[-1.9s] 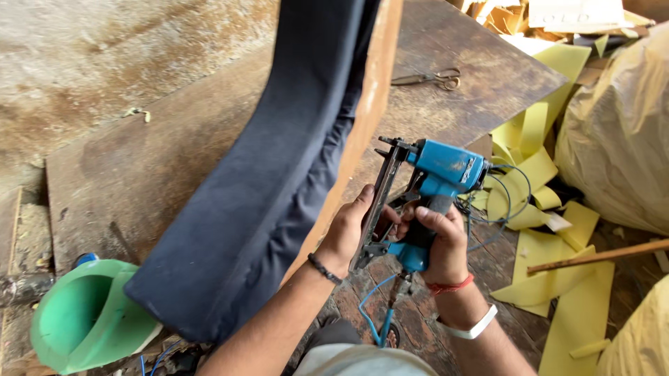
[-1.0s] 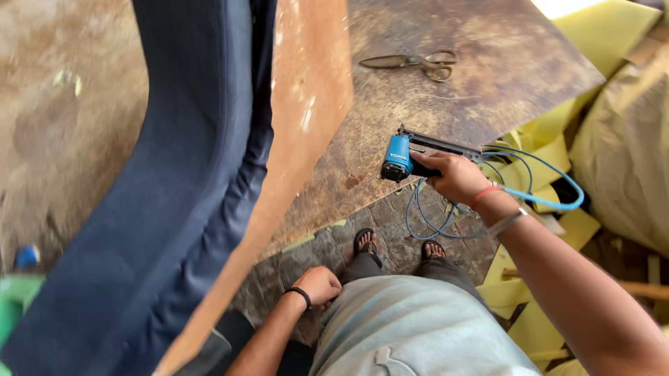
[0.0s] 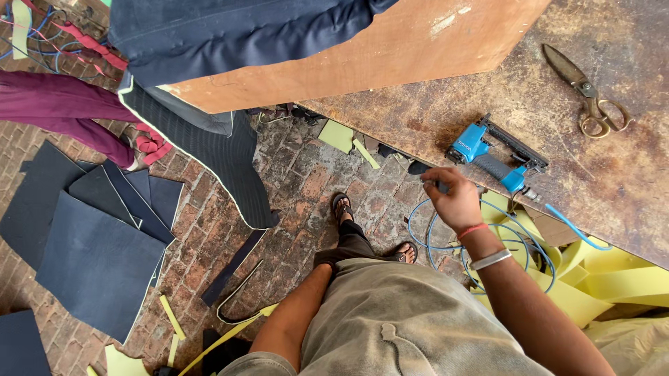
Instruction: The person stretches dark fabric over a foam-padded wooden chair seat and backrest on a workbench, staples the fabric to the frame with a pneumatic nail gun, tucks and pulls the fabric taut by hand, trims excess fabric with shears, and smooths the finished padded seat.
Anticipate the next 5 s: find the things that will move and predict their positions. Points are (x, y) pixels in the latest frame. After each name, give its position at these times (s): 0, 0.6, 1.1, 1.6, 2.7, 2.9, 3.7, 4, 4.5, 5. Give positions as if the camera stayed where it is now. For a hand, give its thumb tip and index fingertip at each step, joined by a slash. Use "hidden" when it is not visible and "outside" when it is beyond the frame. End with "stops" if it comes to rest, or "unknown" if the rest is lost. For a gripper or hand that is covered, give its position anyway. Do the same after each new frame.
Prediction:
small white case: hidden (312, 260) (288, 178) (319, 137) (354, 151) (328, 183) (310, 225) hidden hidden hidden
black smartphone: hidden hidden hidden hidden hidden hidden (481, 151) (432, 75) (409, 80) (431, 91)
left hand: (344, 253)/(343, 253) (315, 273)/(321, 256) (286, 170)/(299, 171) (324, 150)/(327, 128) (344, 135)/(361, 141) (328, 177)/(334, 174) (310, 224)/(307, 221) (312, 226)/(314, 220) (313, 213)/(316, 214) (346, 146)/(349, 139)
right hand: (426, 184)/(423, 176) (403, 176)/(399, 166) unknown

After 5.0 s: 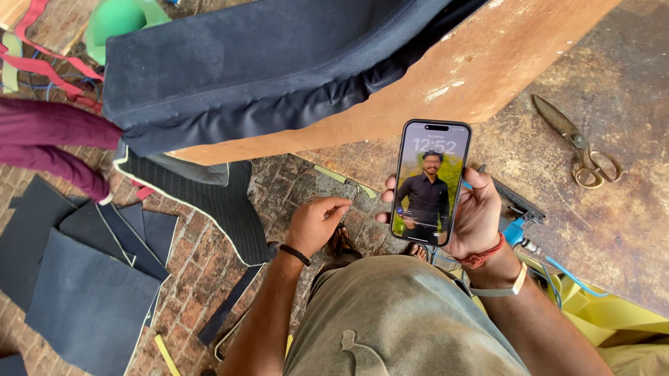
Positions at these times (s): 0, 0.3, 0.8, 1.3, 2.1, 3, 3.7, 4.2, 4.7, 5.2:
blue pneumatic staple gun: (513, 214) (513, 214) (513, 214) (513, 214) (513, 214) (402, 187) (342, 159) (321, 142) (294, 148) (252, 167)
wooden chair piece covered in dark fabric: (340, 71) (340, 71) (340, 71) (340, 71) (340, 71) (350, 46) (359, 66) (359, 59) (352, 68) (340, 90)
black smartphone: (430, 183) (447, 191) (467, 272) (459, 323) hidden hidden hidden hidden hidden hidden
left hand: (345, 209)/(348, 201) (354, 205)/(358, 198) (373, 113)/(380, 92) (367, 111)/(380, 93) (356, 97)/(370, 84) (287, 114)/(293, 83) (305, 136)/(311, 129) (294, 137)/(300, 127) (245, 148)/(254, 151) (258, 143)/(261, 151)
right hand: (471, 167)/(411, 160) (493, 178)/(429, 163) (450, 267)/(444, 272) (432, 290)/(435, 307) (469, 229)/(472, 226) (404, 199)/(420, 185) (356, 179)/(364, 173) (335, 166)/(347, 169) (315, 170)/(319, 167) (291, 182)/(298, 173)

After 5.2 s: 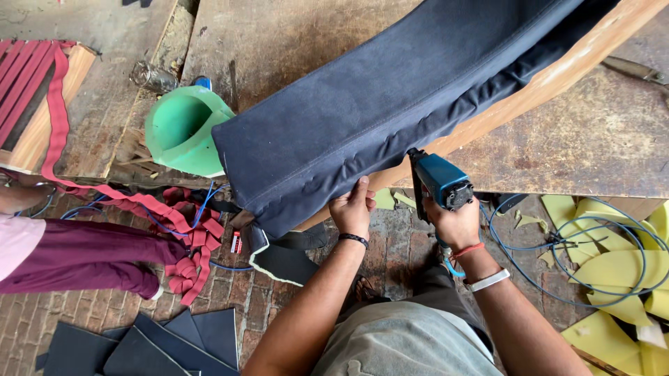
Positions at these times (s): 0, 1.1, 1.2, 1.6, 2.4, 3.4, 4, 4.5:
blue pneumatic staple gun: (439, 183) (341, 227) (338, 225) (310, 241) (300, 241) (295, 249) (404, 228) (395, 216)
wooden chair piece covered in dark fabric: (413, 104) (380, 111) (380, 111) (369, 113) (340, 121) (355, 128) (405, 110) (407, 106)
left hand: (364, 178)/(368, 185) (301, 205)/(309, 211) (302, 204)/(310, 212) (302, 230)/(305, 228) (261, 224)/(253, 209) (262, 226)/(253, 216) (347, 186)/(355, 153) (332, 183)/(347, 156)
right hand: (425, 200)/(427, 190) (346, 235)/(350, 223) (343, 233)/(349, 229) (321, 249)/(325, 243) (316, 249)/(320, 240) (309, 261)/(315, 248) (393, 246)/(402, 241) (385, 236)/(393, 226)

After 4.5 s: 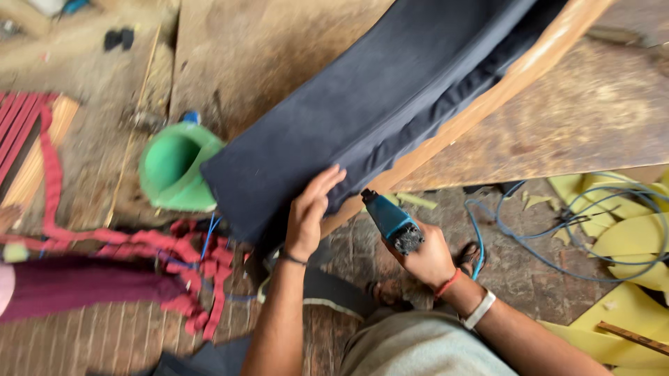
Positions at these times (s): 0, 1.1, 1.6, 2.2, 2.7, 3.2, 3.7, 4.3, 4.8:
blue pneumatic staple gun: (391, 221) outside (638, 73) (627, 87) stops
large metal shears: (627, 38) (627, 38) (627, 38) (627, 27) outside outside outside outside outside
wooden chair piece covered in dark fabric: (387, 110) outside outside outside outside outside outside outside outside
left hand: (323, 197)/(335, 168) outside outside outside outside outside outside outside outside
right hand: (386, 241)/(393, 230) (657, 86)/outside (605, 111)/(599, 90) (633, 58)/(643, 55) outside outside outside outside outside

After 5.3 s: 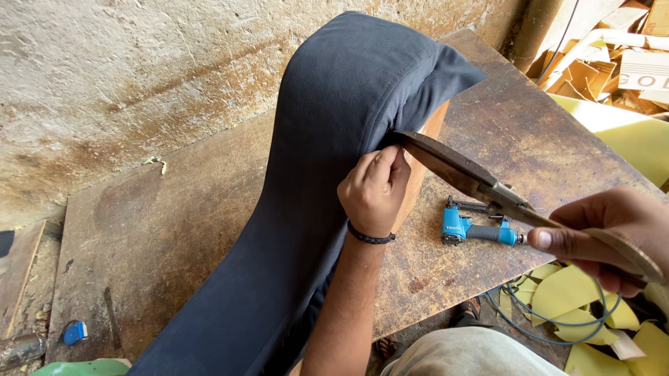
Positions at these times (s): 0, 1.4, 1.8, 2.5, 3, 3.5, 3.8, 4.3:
blue pneumatic staple gun: (474, 225) (474, 225) (474, 225) (474, 225) (474, 225) (474, 225) (443, 217) (439, 149)
large metal shears: (504, 198) (510, 140) (481, 89) stops
wooden chair piece covered in dark fabric: (293, 219) (337, 160) (336, 151) (327, 140) (326, 160) (307, 179) stops
left hand: (396, 148)/(394, 145) (422, 120)/(409, 94) (377, 89)/(377, 88) (396, 106)/(384, 93) (361, 154)/(318, 118) (351, 151)/(305, 85) (349, 144)/(312, 87) (341, 152)/(317, 96)
right hand: (531, 238)/(562, 258) (488, 182)/(503, 189) (440, 148)/(436, 150) (379, 84)/(378, 86) (358, 152)/(348, 143) (367, 169)/(364, 172) (457, 244)/(446, 222) (439, 174)/(426, 167)

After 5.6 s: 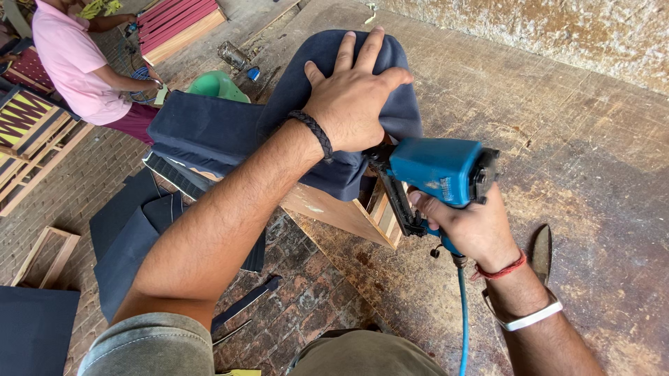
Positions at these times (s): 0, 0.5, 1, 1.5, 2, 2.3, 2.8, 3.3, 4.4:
blue pneumatic staple gun: (431, 188) (430, 199) (447, 209) (451, 251) stops
wooden chair piece covered in dark fabric: (298, 125) (302, 143) (298, 135) (298, 130) (276, 128) (260, 135) (301, 149) (265, 178) (245, 195)
left hand: (368, 128)/(406, 77) (347, 182)/(314, 123) (349, 166)/(331, 104) (359, 157)/(297, 92) (341, 167)/(289, 101) (315, 221)/(262, 166) (341, 261)/(313, 199) (251, 283)/(242, 203) (292, 267)/(297, 250)
right hand: (414, 197)/(418, 178) (413, 215)/(414, 187) (434, 221)/(435, 215) (452, 201)/(466, 183) (325, 27)/(313, 50) (350, 84)/(331, 105) (434, 117)/(406, 132) (396, 198)/(372, 205) (309, 271)/(321, 281)

